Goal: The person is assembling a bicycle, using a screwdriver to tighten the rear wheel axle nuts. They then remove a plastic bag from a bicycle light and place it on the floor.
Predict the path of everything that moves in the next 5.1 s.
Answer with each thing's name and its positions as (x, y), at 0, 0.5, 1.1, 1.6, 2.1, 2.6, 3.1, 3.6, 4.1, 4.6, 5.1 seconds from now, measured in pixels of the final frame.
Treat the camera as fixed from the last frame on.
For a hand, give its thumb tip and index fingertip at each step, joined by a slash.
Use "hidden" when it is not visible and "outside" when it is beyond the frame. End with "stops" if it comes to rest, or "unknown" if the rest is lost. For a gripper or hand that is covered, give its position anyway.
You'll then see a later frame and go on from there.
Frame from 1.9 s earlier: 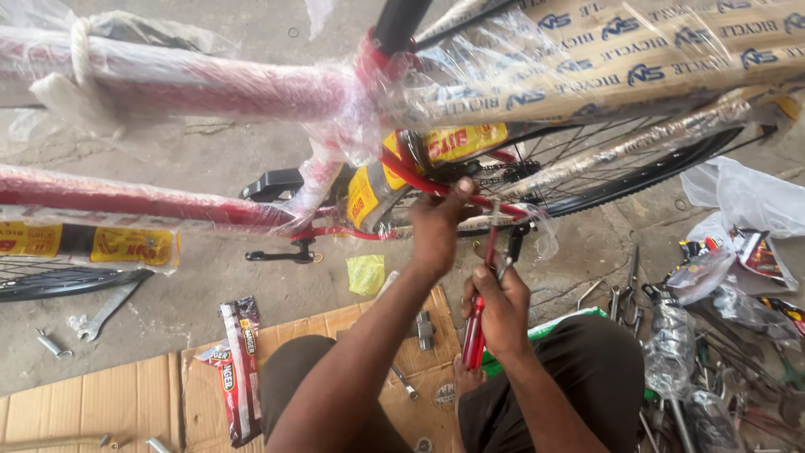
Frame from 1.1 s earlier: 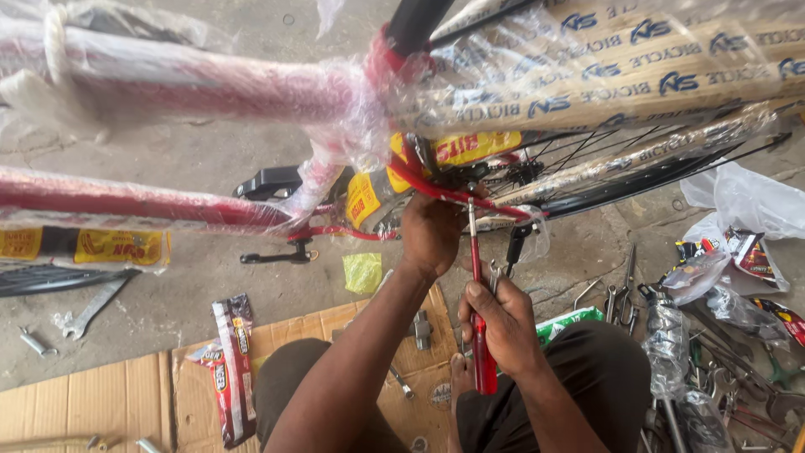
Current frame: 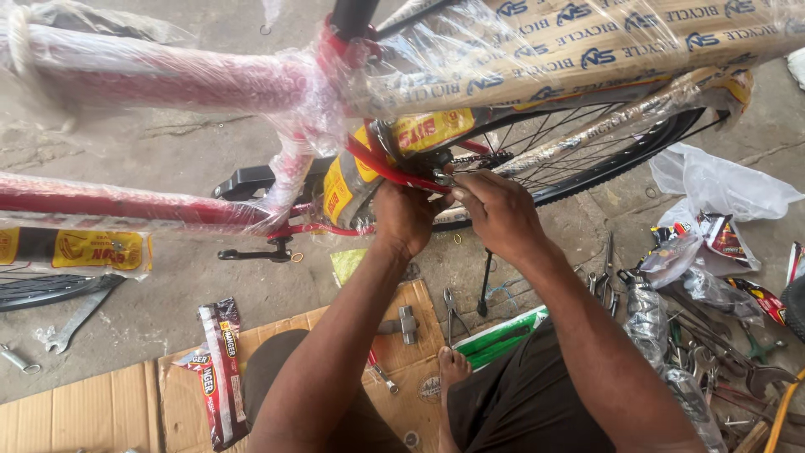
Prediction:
red bicycle in plastic wrapping: (318, 130) (334, 137) (337, 136) (337, 133) (332, 135) (337, 131) (337, 135) (333, 136) (340, 138) (330, 132) (305, 117)
mudguard in yellow wrapper with wire stay: (431, 130) (437, 131) (440, 131) (440, 130) (437, 130) (441, 126) (440, 130) (438, 132) (438, 134) (435, 128) (416, 117)
left hand: (404, 164)/(426, 158) (406, 164)/(428, 162) (409, 162)/(430, 160) (411, 164)/(432, 159) (410, 162)/(431, 158) (408, 169)/(429, 163) (407, 166)/(428, 163) (407, 177)/(427, 167) (412, 176)/(430, 163) (406, 172)/(427, 166) (402, 182)/(419, 175)
right hand: (458, 194)/(454, 174) (471, 173)/(457, 160) (475, 170)/(474, 166) (502, 171)/(493, 159) (495, 186)/(490, 173) (487, 173)/(480, 167) (460, 175)/(468, 174) (477, 168)/(476, 164) (449, 180)/(458, 182) (460, 161)/(466, 173) (473, 172)/(468, 169)

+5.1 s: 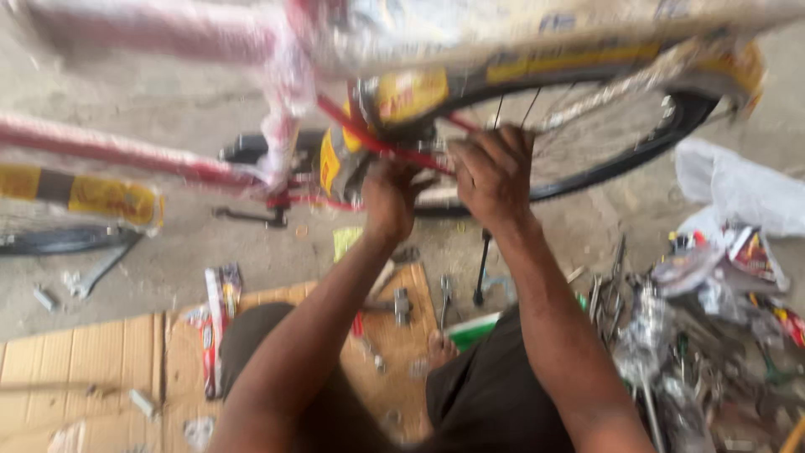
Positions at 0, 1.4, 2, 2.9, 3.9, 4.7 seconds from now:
red-handled screwdriver: hidden (344, 280) (470, 275) (440, 241) (429, 239) (428, 239)
small silver spanner: hidden hidden (522, 324) (485, 314) (451, 326) (445, 284)
red bicycle in plastic wrapping: (301, 87) (339, 114) (333, 109) stops
mudguard in yellow wrapper with wire stay: (410, 94) (438, 115) (431, 111) stops
left hand: (393, 158)/(410, 153) (436, 165)/(436, 166) (418, 169)/(426, 152) (401, 154)/(411, 149) (404, 154)/(417, 149) (403, 157)/(418, 152)
right hand: (455, 149)/(450, 145) (346, 319)/(366, 308) (484, 324)/(496, 295) (450, 294)/(473, 266) (433, 291)/(457, 259) (427, 296)/(452, 253)

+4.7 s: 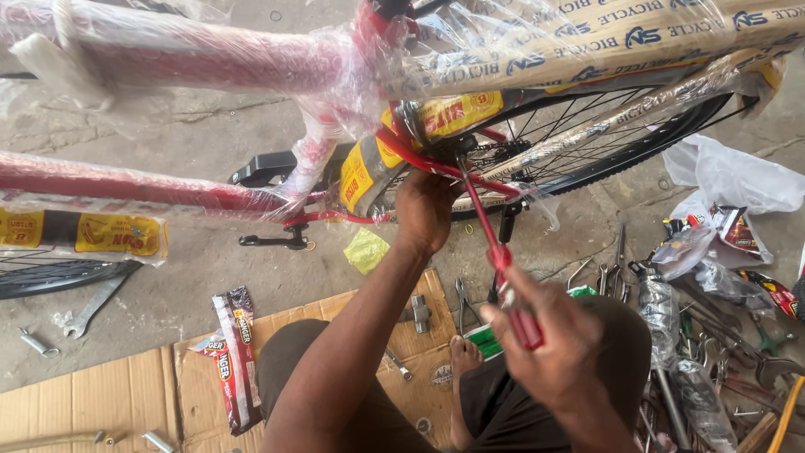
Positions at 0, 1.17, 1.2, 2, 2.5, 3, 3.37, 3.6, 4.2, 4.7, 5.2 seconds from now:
red-handled screwdriver: (499, 255) (518, 255) (518, 255) (502, 262) (501, 253) (566, 206) (523, 255) (480, 294) (390, 302) (313, 308) (313, 308)
small silver spanner: (508, 297) (581, 322) (581, 323) (543, 340) (548, 318) (649, 211) (578, 291) (517, 324) (420, 360) (637, 138) (591, 141)
red bicycle in plastic wrapping: (353, 116) (354, 123) (354, 123) (351, 122) (354, 121) (350, 117) (344, 116) (347, 119) (341, 121) (328, 127) (314, 124)
mudguard in yellow wrapper with wire stay: (459, 112) (459, 120) (459, 119) (456, 120) (458, 118) (456, 113) (450, 113) (450, 117) (449, 122) (434, 132) (425, 129)
left hand: (430, 165)/(445, 159) (424, 169)/(440, 159) (425, 167)/(442, 158) (428, 162)/(443, 154) (423, 159)/(443, 153) (429, 161)/(443, 158) (419, 166)/(436, 159) (444, 183)/(454, 164) (458, 164)/(459, 168) (451, 166)/(460, 169) (447, 162)/(457, 165)
right hand: (487, 310)/(514, 265) (520, 307)/(553, 284) (520, 307)/(553, 284) (495, 314)/(530, 290) (505, 298)/(535, 276) (597, 240)/(602, 202) (529, 303)/(545, 271) (491, 333)/(492, 311) (416, 361)/(426, 353) (641, 128)/(645, 118) (601, 116)/(594, 113)

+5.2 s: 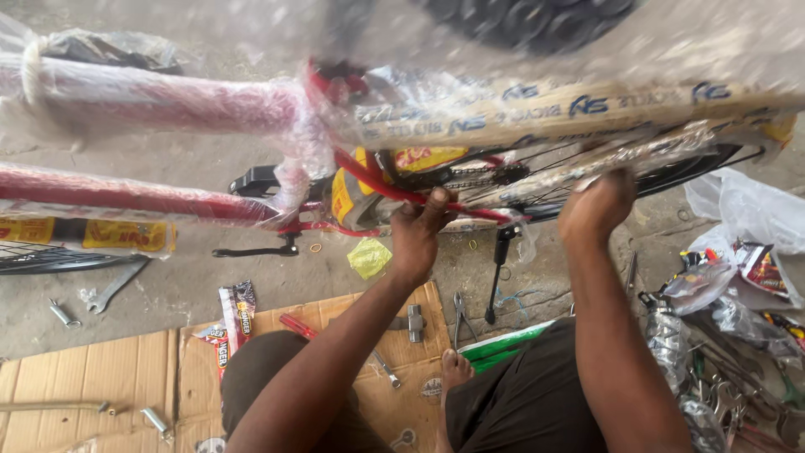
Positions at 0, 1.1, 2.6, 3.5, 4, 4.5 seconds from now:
small silver spanner: (597, 179) (635, 166) hidden hidden hidden hidden
red bicycle in plastic wrapping: (317, 148) (305, 140) (298, 141) (300, 141) (298, 134) (293, 136)
mudguard in yellow wrapper with wire stay: (429, 157) (417, 147) (413, 147) stops
left hand: (440, 193)/(453, 196) (432, 191)/(445, 192) (385, 175)/(374, 147) (398, 183)/(374, 146) (384, 174)/(371, 150) (381, 185)/(367, 154)
right hand: (609, 154)/(602, 151) (637, 157)/(647, 142) (397, 196)/(399, 209) (404, 194)/(402, 188) (404, 212)/(402, 201) (401, 212)/(400, 195)

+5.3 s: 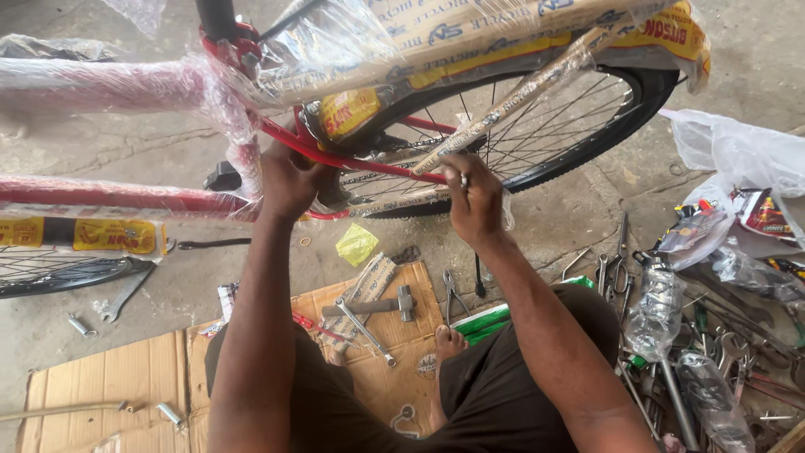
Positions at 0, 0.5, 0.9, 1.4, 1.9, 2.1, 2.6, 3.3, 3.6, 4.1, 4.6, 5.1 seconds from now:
small silver spanner: (462, 180) (452, 180) (606, 130) (512, 115) (586, 135) (577, 121) (561, 119) (557, 127) (555, 132) (581, 180) (561, 171) (607, 166)
red bicycle in plastic wrapping: (241, 120) (239, 123) (240, 123) (239, 120) (246, 121) (248, 125) (236, 138) (253, 118) (264, 106) (216, 152) (213, 131) (218, 140)
mudguard in yellow wrapper with wire stay: (352, 111) (347, 113) (350, 113) (346, 107) (347, 106) (354, 112) (342, 130) (343, 108) (338, 103) (317, 155) (341, 105) (350, 98)
left hand: (336, 154)/(318, 125) (326, 167)/(308, 126) (297, 118)/(296, 111) (299, 117)/(301, 113) (298, 128)/(297, 121) (298, 135)/(300, 125) (288, 142)/(286, 141) (297, 121)/(297, 121) (299, 103)/(301, 104) (268, 157)/(250, 155) (284, 143)/(286, 141) (262, 144)/(273, 141)
right hand: (452, 167)/(445, 160) (444, 179)/(444, 179) (589, 116)/(589, 102) (496, 120)/(492, 106) (566, 127)/(566, 115) (561, 115)/(571, 102) (539, 126)/(560, 114) (445, 148)/(431, 128) (527, 135)/(522, 124) (592, 142)/(589, 140) (586, 138)/(579, 134) (598, 152)/(606, 129)

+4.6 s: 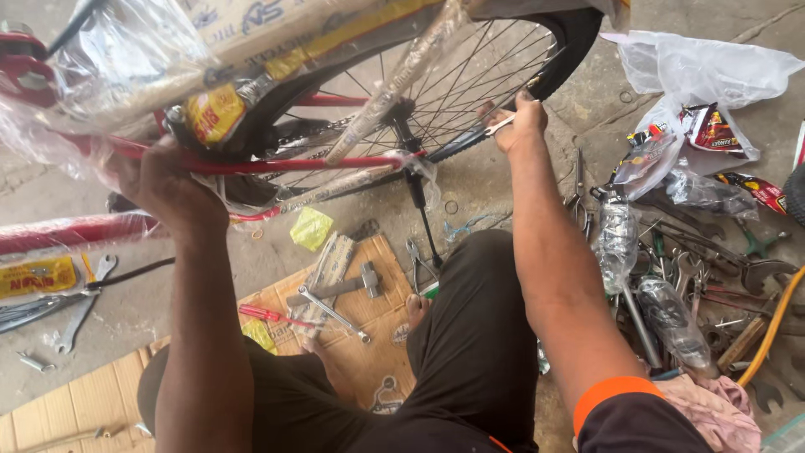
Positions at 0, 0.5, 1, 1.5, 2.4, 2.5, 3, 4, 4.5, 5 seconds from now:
small silver spanner: (501, 125) (542, 114) (527, 147) (483, 134) (518, 92) (505, 94) (523, 162) (558, 45) (582, 88) (571, 40)
red bicycle in plastic wrapping: (101, 147) (114, 155) (152, 145) stops
mudguard in yellow wrapper with wire stay: (258, 88) (261, 80) (262, 37) (333, 52) (433, 39) (394, 25) outside (355, 0) outside outside
left hand: (184, 148)/(186, 145) (158, 155)/(171, 148) (436, 169)/(425, 150) (496, 117)/(482, 114) (485, 115)/(476, 119) (477, 112)/(483, 120) (476, 101)/(471, 126) (471, 103)/(463, 123) (472, 108)/(459, 123) (485, 116)/(470, 121)
right hand: (519, 86)/(513, 82) (531, 100)/(536, 74) (535, 117)/(536, 103) (482, 108)/(479, 111) (501, 74)/(500, 69) (483, 80)/(475, 83) (513, 151)/(506, 164) (554, 33)/(552, 33) (590, 62)/(576, 55) (537, 29)/(553, 16)

